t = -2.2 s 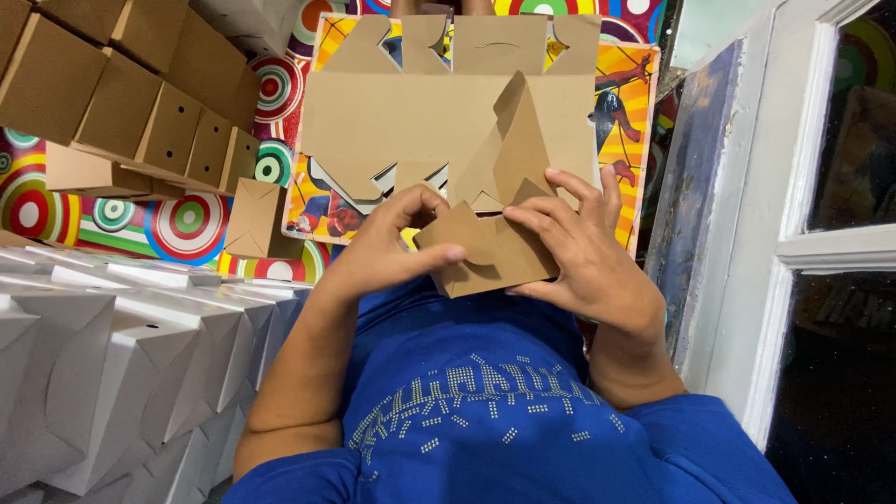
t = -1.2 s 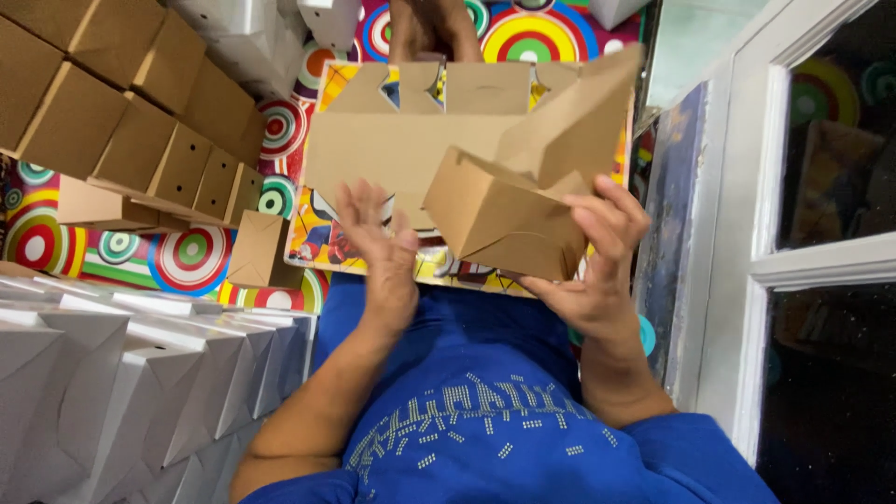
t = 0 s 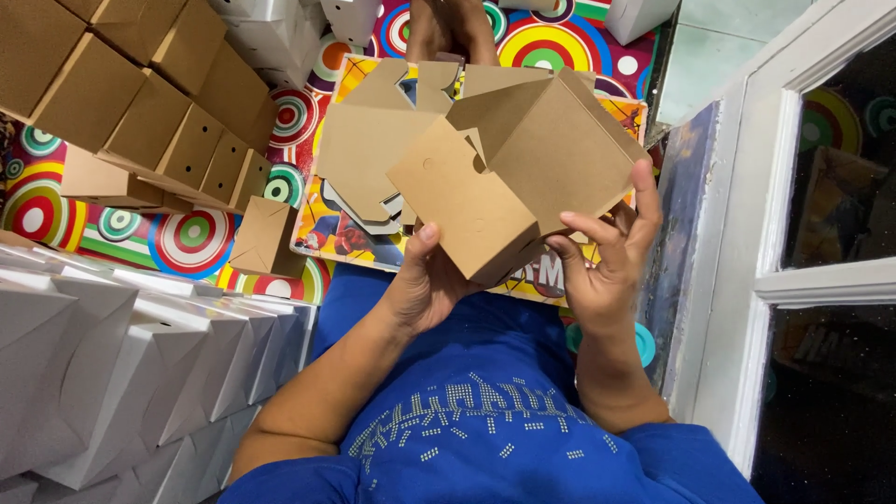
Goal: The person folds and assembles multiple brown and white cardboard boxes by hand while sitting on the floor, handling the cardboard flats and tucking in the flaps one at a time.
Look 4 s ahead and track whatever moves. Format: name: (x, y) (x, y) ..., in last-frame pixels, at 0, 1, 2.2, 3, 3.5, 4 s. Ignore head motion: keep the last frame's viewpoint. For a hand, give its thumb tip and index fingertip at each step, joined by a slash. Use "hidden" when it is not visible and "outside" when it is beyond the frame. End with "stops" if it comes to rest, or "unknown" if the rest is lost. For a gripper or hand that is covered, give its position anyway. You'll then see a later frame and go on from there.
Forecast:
brown cardboard box: (483, 196) (470, 198) (511, 251) (521, 257) (525, 268) (504, 216)
left hand: (432, 219)/(473, 201) (433, 228)/(469, 198) (492, 328)/(469, 233) (503, 320)/(496, 267) (512, 327)/(491, 264) (493, 269)/(426, 201)
right hand: (551, 233)/(568, 212) (521, 262)/(555, 230) (584, 240)/(560, 234) (565, 262)/(556, 239) (564, 272)/(568, 213) (517, 287)/(563, 195)

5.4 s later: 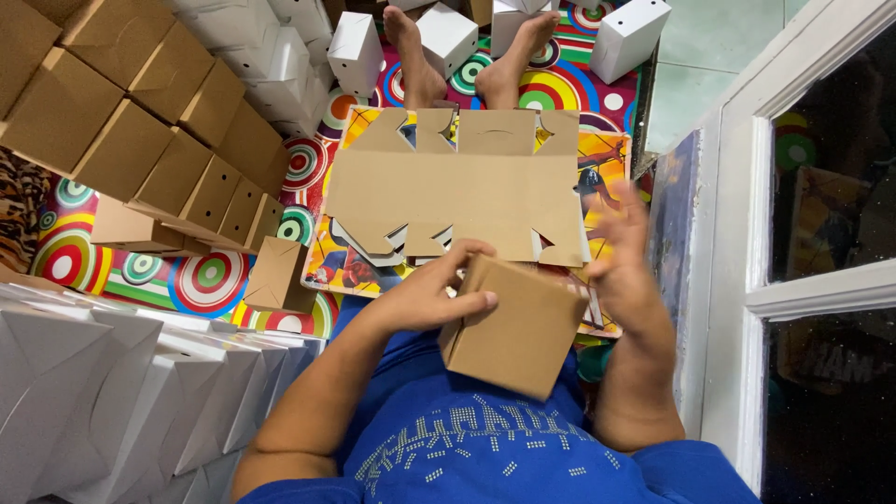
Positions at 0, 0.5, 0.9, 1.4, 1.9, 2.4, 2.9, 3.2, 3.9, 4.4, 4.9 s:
brown cardboard box: (455, 188) (455, 188) (455, 188) (460, 174) (479, 174) (487, 206) (466, 211) (474, 203) (515, 195) (600, 196) (636, 184)
left hand: (492, 296)/(492, 242) (390, 10)/outside (476, 259)/(482, 233) (477, 253)/(476, 237) (457, 203)/(465, 201) (477, 236)/(478, 241) (498, 257)/(499, 267) (494, 242)/(503, 235) (499, 242)/(494, 199) (528, 271)/(548, 236) (486, 270)/(476, 258)
right hand: (595, 266)/(603, 200) (634, 264)/(701, 192) (568, 271)/(604, 205) (571, 276)/(589, 219) (611, 233)/(610, 209) (584, 239)/(600, 230) (538, 266)/(544, 262) (551, 270)/(558, 240) (573, 267)/(588, 244) (564, 278)/(573, 256) (660, 287)/(677, 229)

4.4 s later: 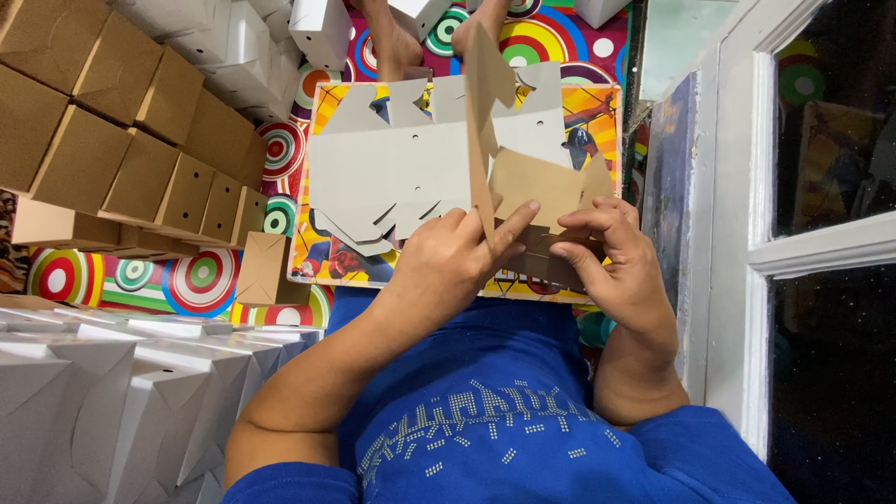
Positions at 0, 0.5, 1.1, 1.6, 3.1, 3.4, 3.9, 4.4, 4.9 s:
brown cardboard box: (521, 196) (520, 184) (492, 211) (497, 235) (492, 246) (504, 243) (494, 219) (431, 203) (467, 205)
left hand: (517, 245)/(534, 206) (471, 248)/(463, 235) (487, 290)/(480, 203) (485, 274)/(486, 269) (485, 251)/(473, 224) (493, 264)/(494, 219) (406, 248)/(473, 220) (370, 224)/(441, 197) (422, 219)/(478, 216)
right hand: (558, 247)/(566, 223) (658, 254)/(674, 186) (487, 273)/(487, 232) (558, 258)/(558, 226) (512, 302)/(501, 230) (506, 300)/(500, 229) (500, 285)/(558, 244) (585, 257)/(615, 224) (541, 244)/(578, 204)

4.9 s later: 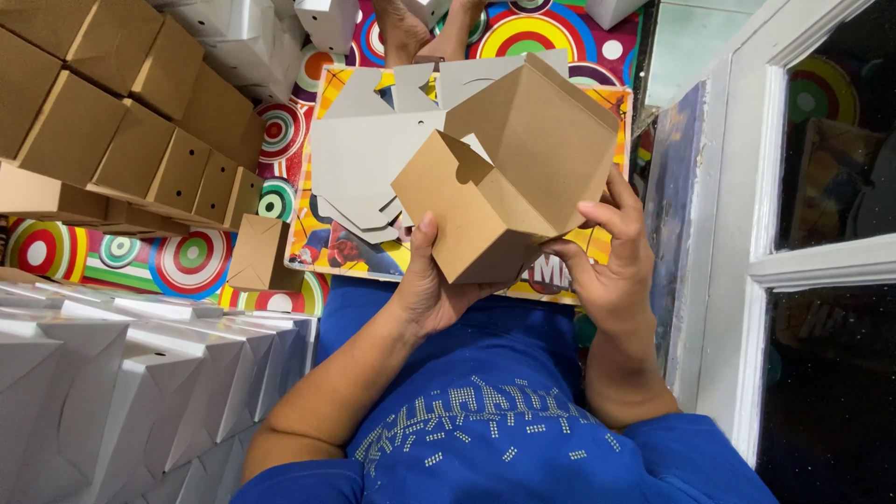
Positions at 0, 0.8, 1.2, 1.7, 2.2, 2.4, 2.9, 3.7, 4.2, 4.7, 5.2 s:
brown cardboard box: (483, 196) (478, 231) (505, 237) (500, 243) (511, 254) (500, 236) (505, 203) (515, 204) outside hidden hidden
white cardboard box: (392, 140) (392, 140) (392, 140) (392, 140) (392, 140) (392, 140) (392, 140) (392, 140) (392, 140) (392, 140) (447, 143)
left hand: (427, 209)/(483, 209) (473, 254)/(478, 202) (499, 314)/(453, 208) (498, 313)/(454, 225) (510, 329)/(484, 244) (501, 333)/(439, 190) (483, 255)/(452, 189) (523, 288)/(472, 188) outside (489, 231)/(489, 192) (489, 209)/(484, 198)
right hand: (549, 241)/(590, 202) (555, 319)/(554, 239) (552, 227)/(558, 205) (559, 236)/(532, 234) (543, 257)/(542, 225) (569, 326)/(567, 206) (501, 267)/(557, 167) (514, 267)/(570, 173) (663, 206)/(708, 157) (604, 199)/(631, 162) (599, 205)/(614, 172)

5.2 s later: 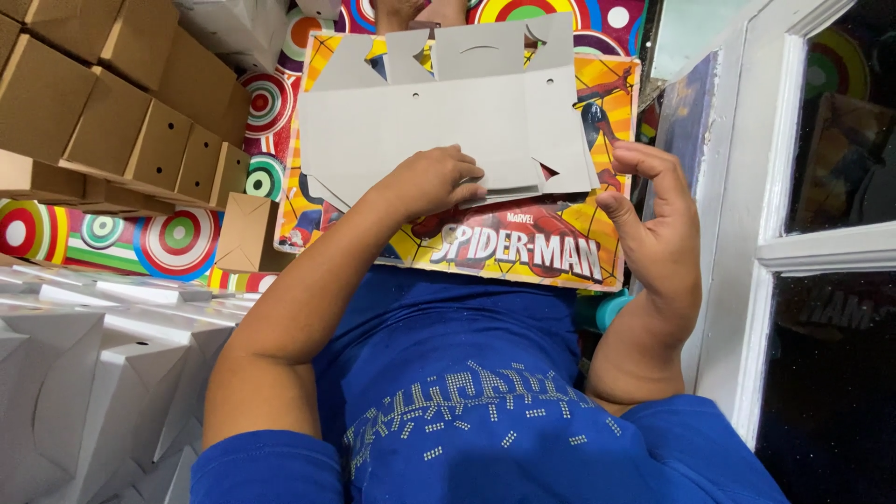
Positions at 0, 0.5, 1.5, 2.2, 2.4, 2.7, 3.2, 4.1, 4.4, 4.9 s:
white cardboard box: (441, 120) (457, 163) (460, 191) (469, 200) (487, 178) (505, 173) (521, 167) (600, 196) (543, 193) (563, 178)
left hand: (485, 191)/(480, 179) (479, 150)/(473, 163) (512, 200)/(510, 204) (453, 193)/(448, 145) (496, 199)/(498, 163) (509, 205)/(501, 160) (512, 211)/(513, 171) (462, 221)/(467, 193) (454, 213)/(472, 174) (550, 172)/(522, 113)
right hand: (602, 188)/(619, 154) (598, 181)/(596, 170) (545, 221)/(546, 198) (585, 207)/(589, 189) (568, 212)/(572, 192) (563, 218)/(564, 198) (563, 219)/(561, 203) (610, 274)/(636, 177) (487, 251)/(499, 208) (458, 258)/(464, 241)

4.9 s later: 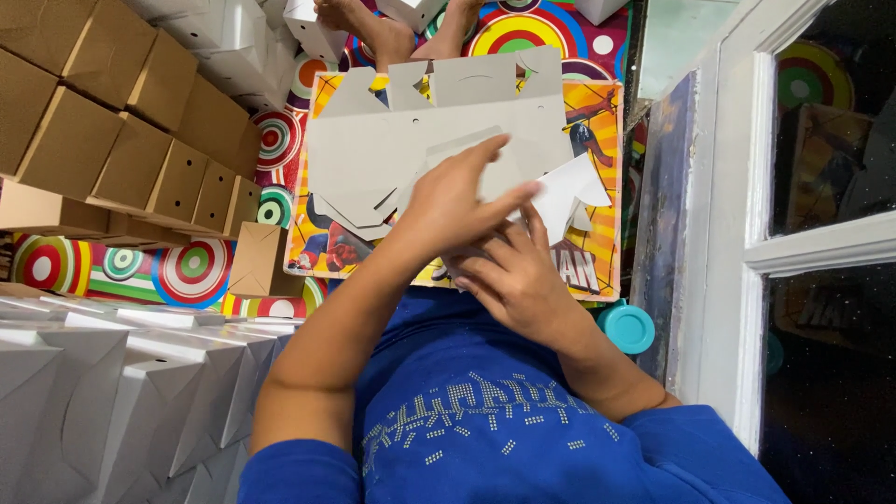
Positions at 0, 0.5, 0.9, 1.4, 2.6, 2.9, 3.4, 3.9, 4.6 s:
white cardboard box: (518, 203) (464, 214) (439, 212) (437, 228) (438, 248) (438, 255) (443, 234) (455, 227) (467, 219)
left hand: (534, 195)/(507, 141) (477, 222)/(474, 193) (415, 262)/(415, 212) (420, 241)/(411, 203) (426, 259)/(441, 203) (430, 253)/(433, 190) (419, 230)/(394, 206) (434, 233)/(432, 207) (452, 238)/(444, 198)
right hand: (452, 279)/(457, 263) (563, 301)/(547, 297) (513, 202)/(507, 168) (485, 230)/(497, 183) (459, 260)/(451, 230) (462, 300)/(445, 232) (466, 280)/(460, 213) (478, 279)/(469, 214) (474, 274)/(475, 210)

